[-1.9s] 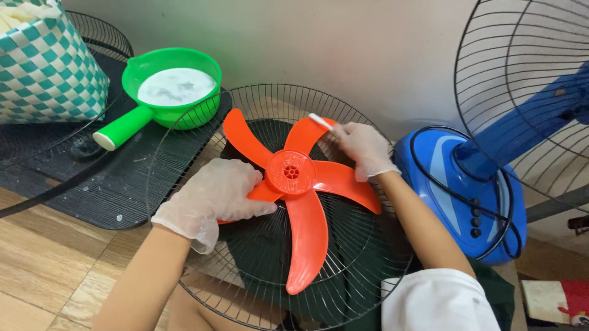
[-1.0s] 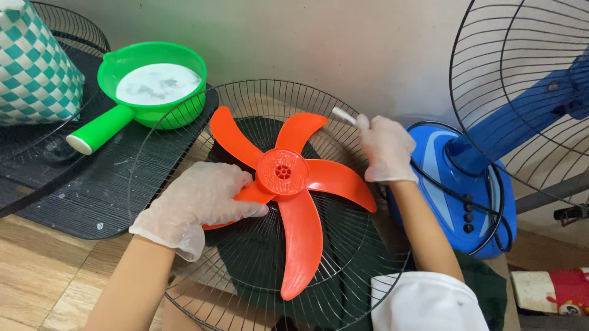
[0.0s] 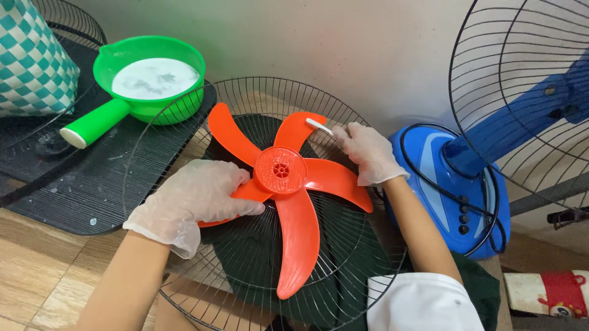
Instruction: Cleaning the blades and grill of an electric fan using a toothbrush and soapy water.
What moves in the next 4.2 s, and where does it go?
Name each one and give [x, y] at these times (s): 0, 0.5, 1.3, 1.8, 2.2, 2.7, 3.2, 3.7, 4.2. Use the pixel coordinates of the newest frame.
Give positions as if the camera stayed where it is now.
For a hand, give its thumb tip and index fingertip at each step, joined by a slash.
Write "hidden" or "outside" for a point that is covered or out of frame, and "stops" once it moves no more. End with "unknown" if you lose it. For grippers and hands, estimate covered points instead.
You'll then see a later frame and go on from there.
orange five-blade fan propeller: [281, 171] [280, 170] [279, 169] [277, 169] [274, 170] [273, 170] [275, 175] stops
white toothbrush: [327, 131] [307, 147] [301, 147] [320, 139] [327, 120] [322, 128] [322, 130] [317, 125] [319, 125]
left hand: [259, 211]/[234, 198] [258, 209]/[236, 196] [258, 207]/[237, 193] [258, 205]/[235, 191] [257, 209]/[234, 187] [274, 206]/[242, 194] [247, 185]/[241, 162] [233, 190]/[225, 161] [229, 178]/[225, 165]
right hand: [332, 132]/[344, 143] [322, 144]/[324, 152] [319, 143]/[329, 157] [329, 145]/[343, 159] [340, 122]/[352, 142] [337, 125]/[350, 144] stops

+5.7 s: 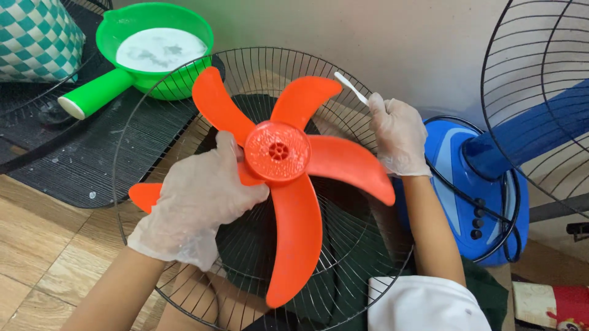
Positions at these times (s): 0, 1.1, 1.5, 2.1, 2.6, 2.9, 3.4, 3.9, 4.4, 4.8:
orange five-blade fan propeller: [278, 152] [284, 160] [284, 160] [285, 160] [285, 157] [285, 160] [286, 161] [286, 161] [284, 149] [281, 146]
white toothbrush: [356, 93] [344, 110] [343, 110] [322, 127] [325, 131] [322, 134] [324, 129] [333, 87] [278, 44] [195, 45]
round black wire fan grill: [265, 191] [265, 191] [265, 191] [265, 191] [265, 191] [265, 191] [265, 191] [265, 191] [300, 195] [307, 186]
left hand: [263, 190]/[227, 154] [270, 208]/[243, 161] [270, 203]/[244, 165] [270, 204]/[245, 165] [267, 205]/[246, 165] [267, 208]/[245, 169] [267, 210]/[245, 172] [267, 209]/[250, 166] [271, 199]/[245, 158] [271, 197]/[244, 156]
right hand: [373, 97]/[375, 126] [355, 111]/[366, 135] [349, 118]/[360, 140] [340, 125]/[350, 141] [337, 130]/[346, 147] [334, 131]/[347, 151] [337, 126]/[347, 146] [346, 104]/[360, 101] [302, 67]/[317, 57] [216, 41]/[224, 40]

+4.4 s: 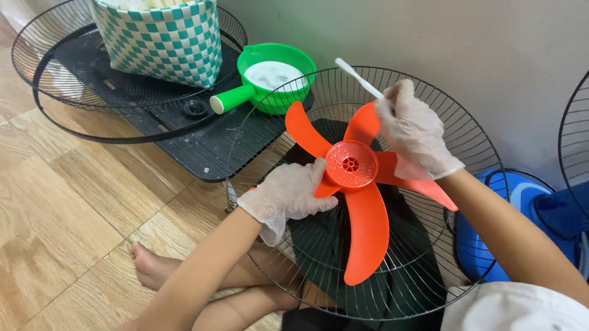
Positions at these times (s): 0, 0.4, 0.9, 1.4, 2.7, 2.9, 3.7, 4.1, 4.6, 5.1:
orange five-blade fan propeller: [351, 165] [349, 161] [351, 160] [350, 162] [348, 160] [350, 170] [342, 173] [350, 173] stops
white toothbrush: [364, 83] [302, 77] hidden hidden [292, 55] [270, 67] [271, 69] [299, 84] [292, 87] [296, 80]
round black wire fan grill: [368, 193] [373, 188] [368, 174] [370, 184] [367, 192] [355, 192] stops
right hand: [380, 101]/[392, 96] [318, 76]/[323, 76] [288, 67]/[285, 60] [329, 101]/[320, 102] [316, 80]/[314, 74] [289, 74]/[287, 70] [286, 60]/[291, 63] [325, 84]/[319, 80] [310, 85]/[313, 79] [323, 109]/[318, 99]

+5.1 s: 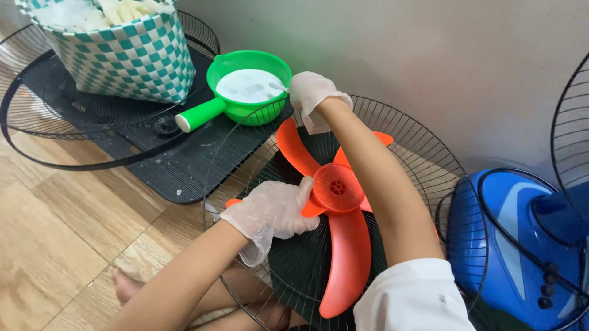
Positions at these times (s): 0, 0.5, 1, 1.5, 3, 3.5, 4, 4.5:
white toothbrush: [281, 88] [287, 90] [372, 146] [385, 154] [388, 147] [378, 149] [359, 158] [380, 152]
left hand: [311, 224]/[299, 185] [315, 221]/[303, 178] [309, 201]/[303, 192] [300, 224]/[290, 205] [295, 237]/[295, 209] [293, 238]/[292, 211] [298, 237]/[293, 208] [298, 235]/[288, 207]
right hand: [311, 117]/[305, 106] [303, 99]/[306, 103] [386, 156]/[392, 165] [393, 162]/[403, 180] [389, 156]/[398, 168] [388, 160]/[395, 172] [375, 163]/[386, 177] [384, 171]/[382, 170]

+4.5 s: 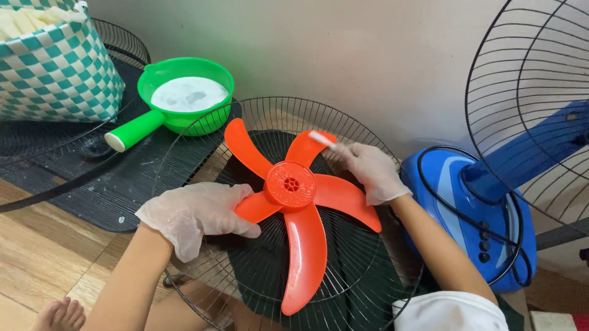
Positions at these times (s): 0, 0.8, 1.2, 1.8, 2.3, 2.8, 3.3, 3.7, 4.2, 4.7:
white toothbrush: [328, 143] [310, 153] [320, 145] [337, 151] [324, 151] [324, 155] [317, 166] [322, 150] [314, 156] [310, 154]
right hand: [333, 160]/[332, 160] [324, 157]/[332, 163] [334, 150]/[332, 152] [350, 143]/[355, 158] [337, 157]/[343, 171] [338, 159]/[343, 170] [333, 164]/[338, 170] [332, 159]/[341, 170] [326, 158]/[340, 177] [324, 156]/[336, 173]

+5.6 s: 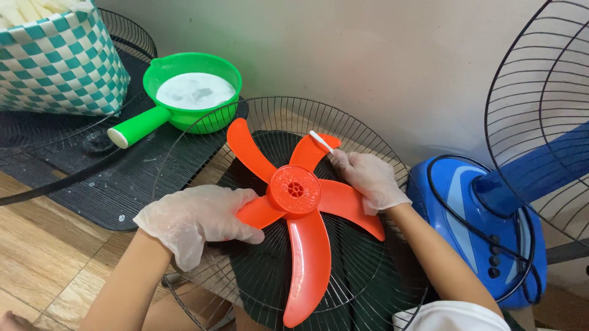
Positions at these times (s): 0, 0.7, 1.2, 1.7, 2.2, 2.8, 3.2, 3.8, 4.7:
white toothbrush: [326, 145] [326, 150] [326, 149] [329, 149] [339, 145] [321, 147] [335, 145] [329, 158] [335, 160]
right hand: [334, 153]/[344, 173] [337, 157]/[352, 178] [335, 155]/[348, 177] [337, 156]/[352, 179] [346, 152]/[355, 176] [332, 154]/[340, 172] [342, 152]/[354, 175] [341, 159]/[348, 180] [346, 164]/[363, 185]

